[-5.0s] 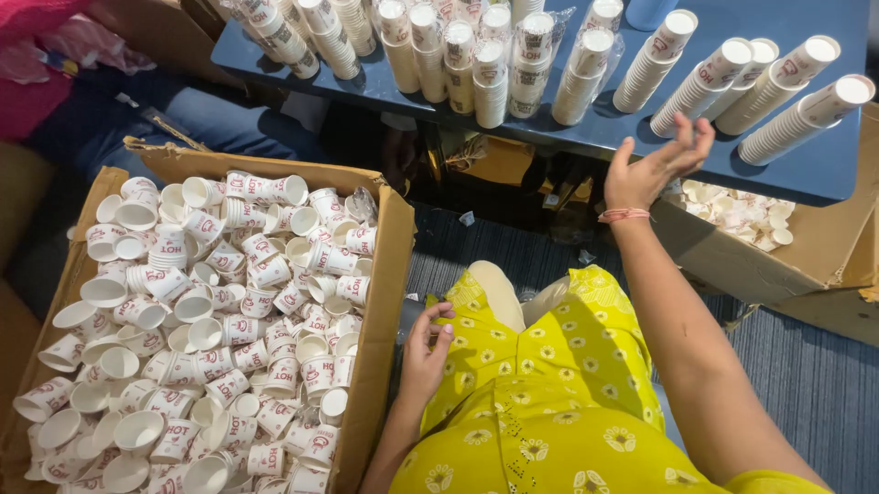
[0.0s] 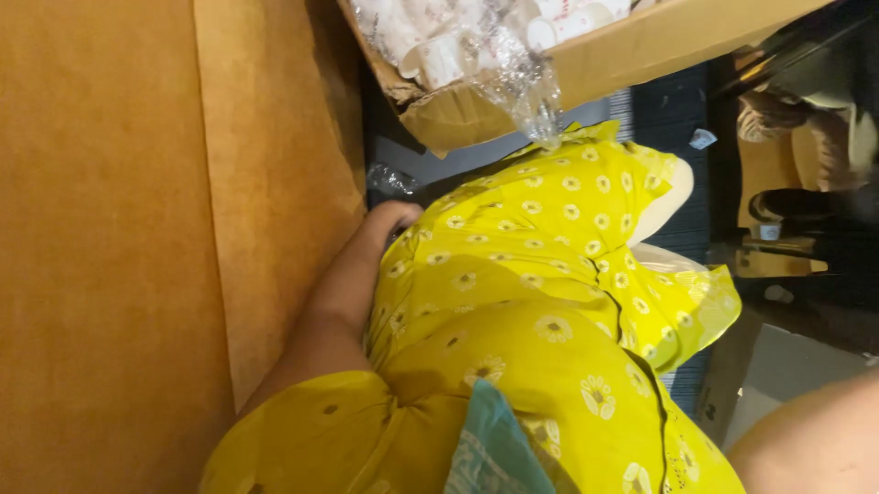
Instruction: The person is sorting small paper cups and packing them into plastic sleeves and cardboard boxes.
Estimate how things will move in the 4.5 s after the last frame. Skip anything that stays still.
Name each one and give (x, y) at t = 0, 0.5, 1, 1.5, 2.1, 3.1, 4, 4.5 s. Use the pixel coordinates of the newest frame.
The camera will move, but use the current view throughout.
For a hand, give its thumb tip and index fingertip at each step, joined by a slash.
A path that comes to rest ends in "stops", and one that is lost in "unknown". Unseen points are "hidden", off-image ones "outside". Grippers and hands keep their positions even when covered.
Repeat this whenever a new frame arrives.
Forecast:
stack of white paper cups: hidden hidden hidden outside outside (725, 365) (714, 358) (728, 363)
clear plastic sleeve: (391, 181) (591, 223) (692, 155) outside (868, 207) (846, 291) (867, 276) (827, 270)
left hand: (443, 194)/(441, 187) (571, 214)/(567, 213) unknown

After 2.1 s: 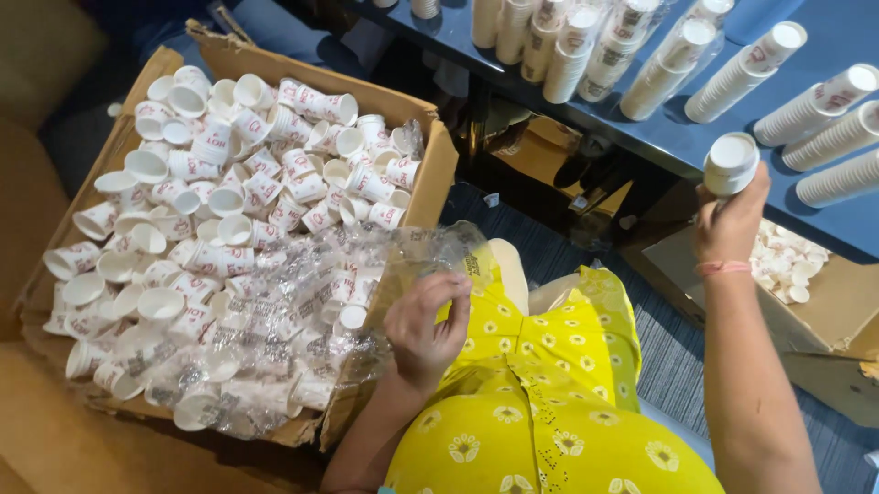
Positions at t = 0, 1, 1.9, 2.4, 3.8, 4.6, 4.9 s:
stack of white paper cups: (729, 167) (573, 325) (575, 318) (580, 312) (563, 273) (524, 270) (518, 277)
clear plastic sleeve: (433, 258) (503, 266) (505, 242) (503, 249) (536, 226) (513, 244) (513, 253)
left hand: (467, 284)/(457, 284) (522, 286)/(518, 279) (526, 280)/(524, 275) (521, 288)/(526, 281) (561, 330)/(562, 321) (537, 295)/(518, 246) (534, 302)/(521, 262)
right hand: (704, 188)/(745, 165) (591, 367)/(593, 318) (594, 364)/(596, 320) (598, 359)/(601, 314) (571, 333)/(587, 279) (538, 335)/(551, 281) (534, 319)/(547, 282)

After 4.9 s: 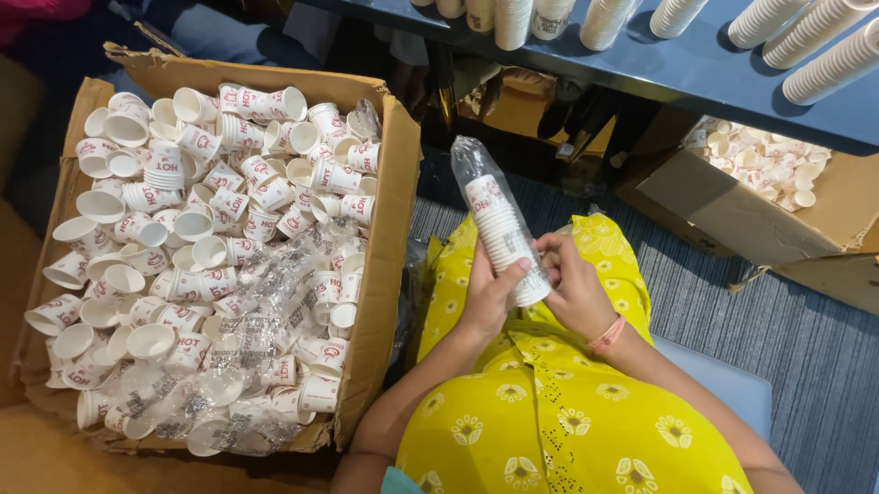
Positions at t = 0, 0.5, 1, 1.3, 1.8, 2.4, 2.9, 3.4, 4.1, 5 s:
stack of white paper cups: (507, 240) (533, 228) (511, 210) (545, 223) (653, 214) (476, 257) (484, 259) (481, 251) (472, 242) (507, 231)
clear plastic sleeve: (497, 217) (528, 213) (508, 203) (545, 223) (655, 209) (476, 257) (486, 258) (481, 251) (472, 242) (507, 231)
left hand: (525, 262)/(508, 224) (567, 291)/(561, 252) (542, 271)/(555, 263) (537, 276)/(544, 269) (508, 277)/(510, 278) (544, 285)/(522, 242) (544, 299)/(530, 248) (544, 303)/(529, 250) (544, 294)/(500, 217) (486, 252)/(509, 255)
right hand: (530, 279)/(537, 239) (547, 263)/(572, 224) (556, 269)/(559, 250) (597, 232)/(601, 228) (688, 181)/(692, 186) (544, 277)/(533, 257) (531, 286)/(532, 273) (544, 302)/(524, 287) (522, 298)/(516, 269) (542, 252)/(528, 217)

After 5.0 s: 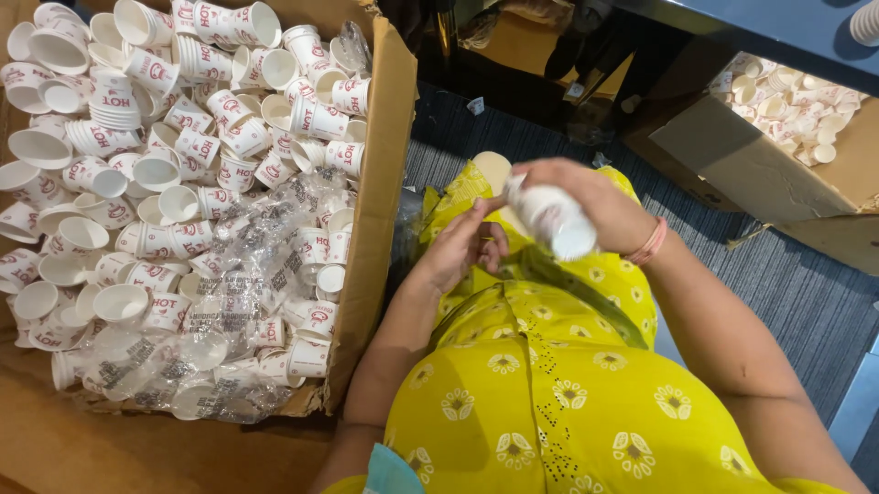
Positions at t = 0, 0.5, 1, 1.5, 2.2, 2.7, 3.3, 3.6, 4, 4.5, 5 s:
stack of white paper cups: (552, 218) (638, 55) outside outside stops
stack of white paper cups: (867, 23) (867, 23) (867, 23) (867, 23) (867, 23) (867, 23) (867, 23) (867, 23) (867, 23) (867, 23) outside
clear plastic sleeve: (552, 218) (638, 55) outside outside stops
clear plastic sleeve: hidden hidden (445, 220) (539, 258) (577, 234) (516, 194) (477, 164) (456, 190) (462, 197) (441, 158) (461, 171)
left hand: (479, 205)/(502, 210) (431, 270)/(429, 241) (457, 245)/(460, 225) (521, 267)/(541, 259) (519, 237)/(525, 230) (535, 241)/(508, 166) (516, 213)/(506, 157) (496, 206)/(488, 172) (537, 235)/(510, 180) (468, 181)/(454, 154) (490, 202)/(486, 158)
right hand: (544, 213)/(535, 173) outside (676, 21)/outside (563, 251)/(547, 220) (650, 202)/(663, 198) (611, 198)/(587, 188) (520, 314)/(522, 228) (517, 301)/(518, 238) (521, 289)/(505, 244) (603, 226)/(606, 197) (837, 6)/outside

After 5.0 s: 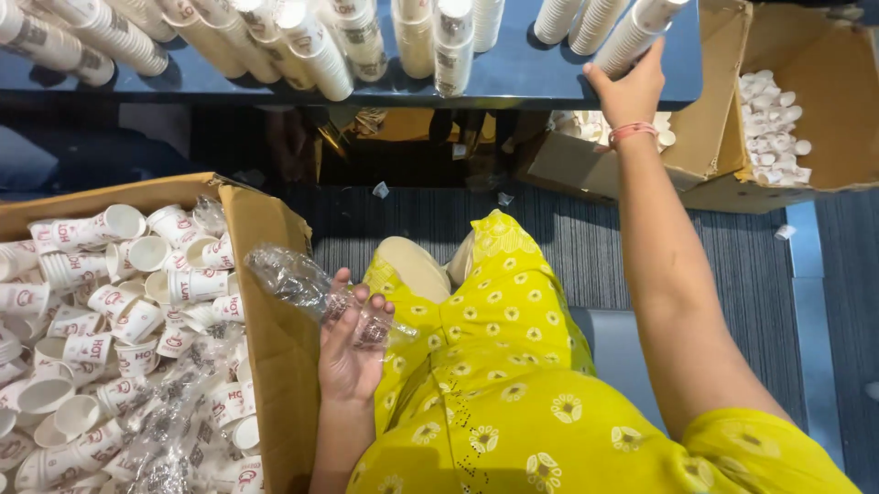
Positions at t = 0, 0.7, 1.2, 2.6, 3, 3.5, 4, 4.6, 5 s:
stack of white paper cups: (635, 37) (618, 73) (438, 327) (421, 311) (396, 323) (408, 285) (395, 295) (382, 299) (399, 273)
clear plastic sleeve: (324, 295) (344, 283) (328, 272) (308, 290) (322, 268) (355, 245) (349, 260) (366, 280) (388, 253)
left hand: (356, 315)/(350, 274) (369, 289)/(355, 259) (361, 286)/(341, 237) (328, 300)/(316, 255) (403, 300)/(350, 259) (451, 300)/(425, 262) (401, 291)/(380, 247) (378, 289)/(407, 279) (423, 293)/(427, 269)
right hand: (587, 72)/(653, 28) (585, 105)/(622, 71) (471, 346)/(454, 303) (458, 332)/(451, 286) (452, 343)/(443, 293) (441, 330)/(444, 257) (427, 344)/(425, 274) (415, 333)/(403, 271) (421, 295)/(415, 251)

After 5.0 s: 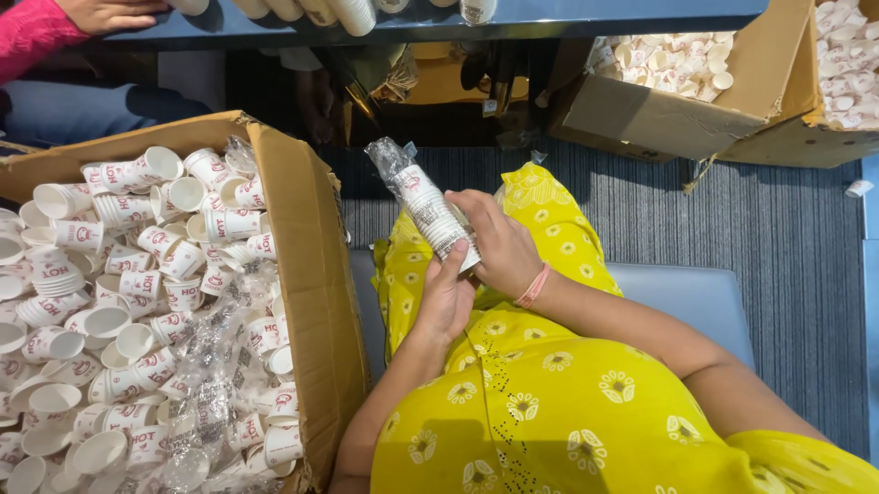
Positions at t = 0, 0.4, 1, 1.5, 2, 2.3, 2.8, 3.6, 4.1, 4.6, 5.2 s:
stack of white paper cups: (435, 217) (440, 223) (453, 217) (502, 193) (499, 234) (525, 236) (476, 260) (458, 301) (402, 252) (413, 260) outside
clear plastic sleeve: (423, 202) (432, 215) (450, 214) (502, 193) (510, 238) (524, 231) (476, 260) (458, 301) (402, 252) (413, 260) outside
left hand: (457, 244)/(462, 222) (461, 247)/(474, 233) (445, 240)/(485, 235) (435, 241)/(449, 238) (459, 245)/(446, 221) (524, 291)/(463, 203) (500, 268)/(485, 232) (491, 291)/(483, 255) (435, 258)/(407, 217) (459, 263)/(424, 229) (469, 264)/(455, 234)
right hand: (455, 245)/(451, 198) (461, 246)/(450, 215) (490, 219)/(489, 211) (546, 190)/(547, 183) (557, 212)/(562, 205) (525, 236)/(529, 228) (507, 285)/(491, 264) (488, 304)/(477, 289) (466, 264)/(454, 255) (459, 279)/(449, 228) (578, 14)/outside

